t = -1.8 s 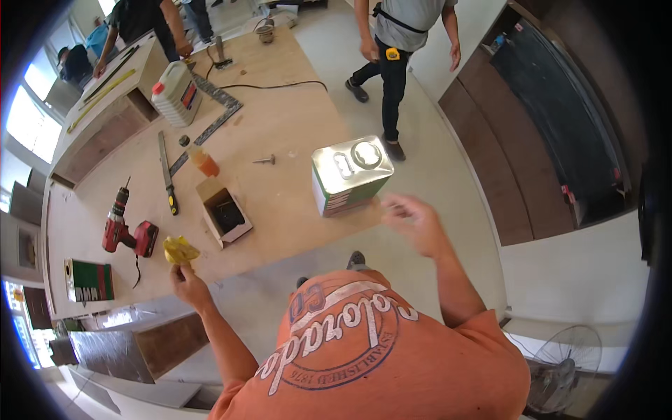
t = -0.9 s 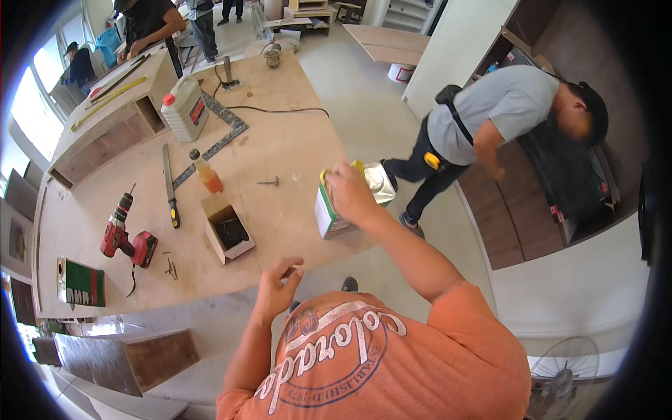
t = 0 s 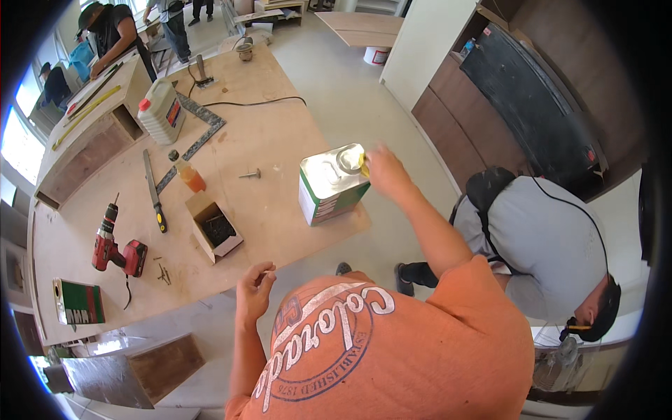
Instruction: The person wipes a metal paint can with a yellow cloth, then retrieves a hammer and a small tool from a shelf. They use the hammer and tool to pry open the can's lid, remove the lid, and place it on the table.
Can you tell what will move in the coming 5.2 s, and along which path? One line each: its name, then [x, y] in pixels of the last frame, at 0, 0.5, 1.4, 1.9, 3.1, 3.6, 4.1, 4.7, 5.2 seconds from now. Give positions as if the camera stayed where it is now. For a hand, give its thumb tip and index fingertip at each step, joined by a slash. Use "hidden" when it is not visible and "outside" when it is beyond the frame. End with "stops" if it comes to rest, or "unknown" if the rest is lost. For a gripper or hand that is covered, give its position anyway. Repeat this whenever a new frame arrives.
yellow cloth: [364, 165] [381, 166] [324, 150] [339, 156] [314, 164] [328, 188] [322, 171] [318, 196] [320, 191]
left hand: [270, 274]/[270, 267] [272, 254]/[272, 246] [331, 204]/[329, 196] [323, 153]/[321, 146] [302, 168]/[311, 165] [311, 191]/[314, 189] [319, 181]/[321, 176] [313, 202]/[324, 201] [301, 195]/[311, 191]
right hand: [367, 165]/[366, 163] [381, 169]/[382, 171] [329, 150]/[330, 150] [340, 134]/[342, 133] [328, 163]/[316, 163] [335, 185]/[317, 169] [347, 162]/[342, 159] [348, 165]/[343, 159] [350, 166]/[345, 160]

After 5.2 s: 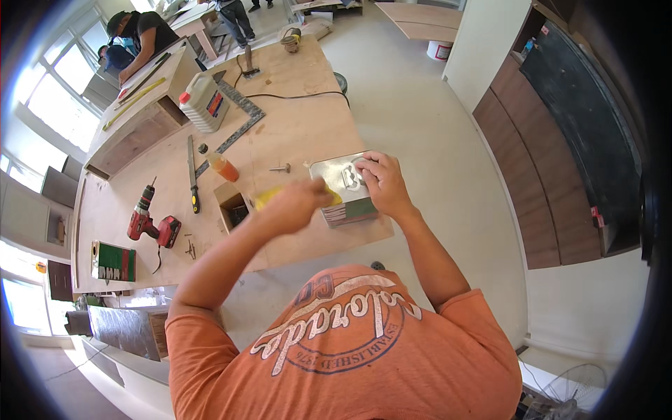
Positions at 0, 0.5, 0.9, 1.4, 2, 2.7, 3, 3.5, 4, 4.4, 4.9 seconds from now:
green rectangular metal can with shiny top: [344, 191] [351, 190] [347, 201] [361, 198] [348, 199] [367, 174] [367, 174] [358, 192] [359, 200] [355, 181] [353, 189]
yellow cloth: [328, 197] [332, 165] [383, 163] [358, 167] [350, 175] [338, 163] [348, 156] [306, 177] [323, 164] [330, 197] [350, 210]
left hand: [306, 200]/[319, 196] [329, 177]/[340, 172] [371, 156]/[378, 155] [339, 189]/[343, 186] [341, 168]/[349, 164] [352, 195]/[352, 195] [358, 170]/[364, 163] [292, 174]/[297, 170] [344, 197]/[342, 191] [277, 221]/[281, 213] [328, 192]/[325, 169]
right hand: [367, 173]/[362, 166] [388, 162]/[385, 150] [361, 199]/[361, 188] [375, 196]/[379, 180] [353, 190]/[356, 187] [386, 187]/[383, 186] [382, 160]/[380, 160] [328, 171]/[326, 168] [340, 166]/[334, 148] [358, 206]/[353, 201] [358, 210]/[365, 205]

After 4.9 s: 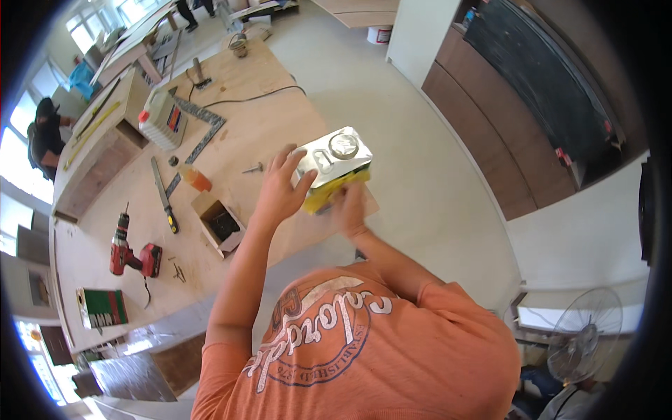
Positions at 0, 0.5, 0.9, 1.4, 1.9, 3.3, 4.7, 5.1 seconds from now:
green rectangular metal can with shiny top: [334, 168] [341, 168] [338, 164] [342, 172] [339, 167] [306, 191] [307, 191] [312, 194]
yellow cloth: [332, 192] [354, 184] [356, 184] [350, 197] [358, 142] [310, 158] hidden hidden
left hand: [312, 175]/[304, 154] [332, 165]/[318, 138] [331, 164]/[317, 137] [331, 167]/[319, 142] [331, 167]/[315, 138] [311, 179]/[267, 168] [298, 161]/[280, 143] [301, 150]/[308, 150]
right hand: [340, 190]/[345, 184] [368, 174]/[365, 168] [350, 187]/[364, 175] [342, 193]/[347, 187] [375, 142]/[356, 135] [328, 163]/[308, 161] [304, 167]/[301, 175] [308, 154]/[305, 157]

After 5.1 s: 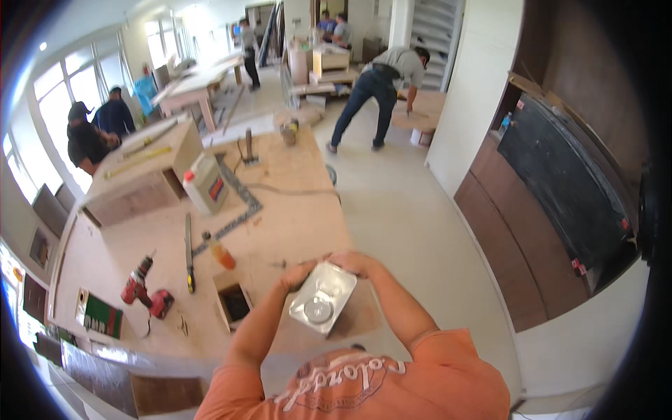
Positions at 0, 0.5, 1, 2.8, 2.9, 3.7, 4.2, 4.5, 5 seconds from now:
green rectangular metal can with shiny top: [323, 299] [327, 298] [338, 291] [324, 300] stops
yellow cloth: hidden [316, 290] [327, 306] [257, 281] stops
round metal screw cap: [318, 309] [318, 309] [318, 309] [311, 304] [310, 304] [312, 302] [315, 294] hidden hidden
left hand: [322, 259]/[329, 258] [311, 290]/[321, 279] [340, 314]/[334, 299] [327, 316]/[289, 299] [327, 316]/[288, 298] [316, 312]/[300, 297] [321, 304]/[303, 290] [321, 306]/[311, 295] [289, 352]/[290, 363]
right hand: [328, 264]/[324, 264] [339, 270]/[345, 255] [349, 262]/[348, 248] [318, 294]/[324, 279] [316, 294]/[323, 279] [326, 267]/[322, 261] [334, 263]/[327, 258] [339, 262]/[332, 258] [313, 265]/[312, 248]

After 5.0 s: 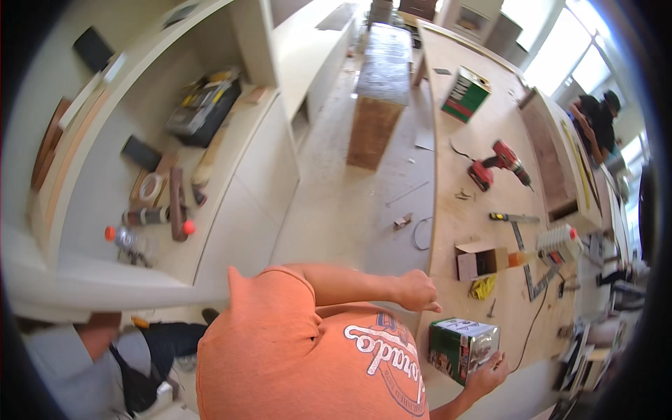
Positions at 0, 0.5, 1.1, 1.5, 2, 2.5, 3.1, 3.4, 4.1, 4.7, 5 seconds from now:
round metal screw cap: hidden hidden hidden hidden hidden hidden [484, 352] [492, 352] [489, 349] [472, 286] [454, 285]
left hand: [436, 308]/[421, 301] [390, 310]/[388, 305] [271, 161]/[268, 162] [238, 113]/[238, 115] [369, 251]/[368, 249] [490, 355]/[497, 344] [469, 348]/[481, 332] [479, 348]/[488, 333] [483, 340]/[485, 319] [465, 262]/[467, 281] [451, 266]/[446, 281]
right hand: [498, 353]/[506, 354] [486, 331]/[494, 337] [488, 329]/[492, 341] [494, 332]/[490, 354] [490, 340]/[488, 356] [472, 365]/[497, 363] [447, 357]/[485, 359] [465, 363]/[492, 360] [452, 352]/[483, 365] [467, 366]/[491, 370] [478, 340]/[492, 340]

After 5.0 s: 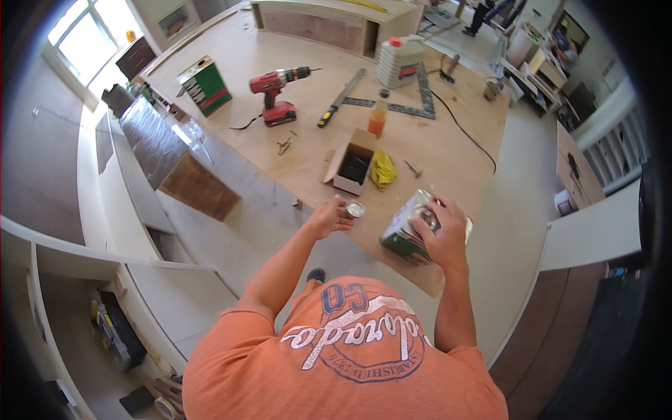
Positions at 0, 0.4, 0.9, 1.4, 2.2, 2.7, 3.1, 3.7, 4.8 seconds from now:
green rectangular metal can with shiny top: [415, 230] [423, 238] [396, 231] hidden hidden hidden hidden hidden hidden
steel try square: hidden hidden hidden hidden hidden [91, 329] [95, 339] [72, 331] [72, 331]
chisel with black and yellow handle: hidden hidden hidden hidden hidden [102, 322] [103, 307] [122, 327] [95, 291]
left hand: [339, 199]/[352, 209] [320, 239]/[322, 239] [173, 296]/[176, 298] [115, 343]/[116, 353] [126, 338]/[119, 340] [163, 343]/[157, 336] [156, 346]/[148, 343] [136, 339]/[138, 338] [133, 349]/[134, 350]
right hand: [419, 223]/[430, 206] [442, 223]/[448, 209] [316, 189]/[312, 198] [136, 296]/[135, 292] [108, 323]/[99, 318] [106, 319]/[100, 316] [111, 306]/[112, 305] [134, 328]/[130, 326] [102, 299]/[102, 290]

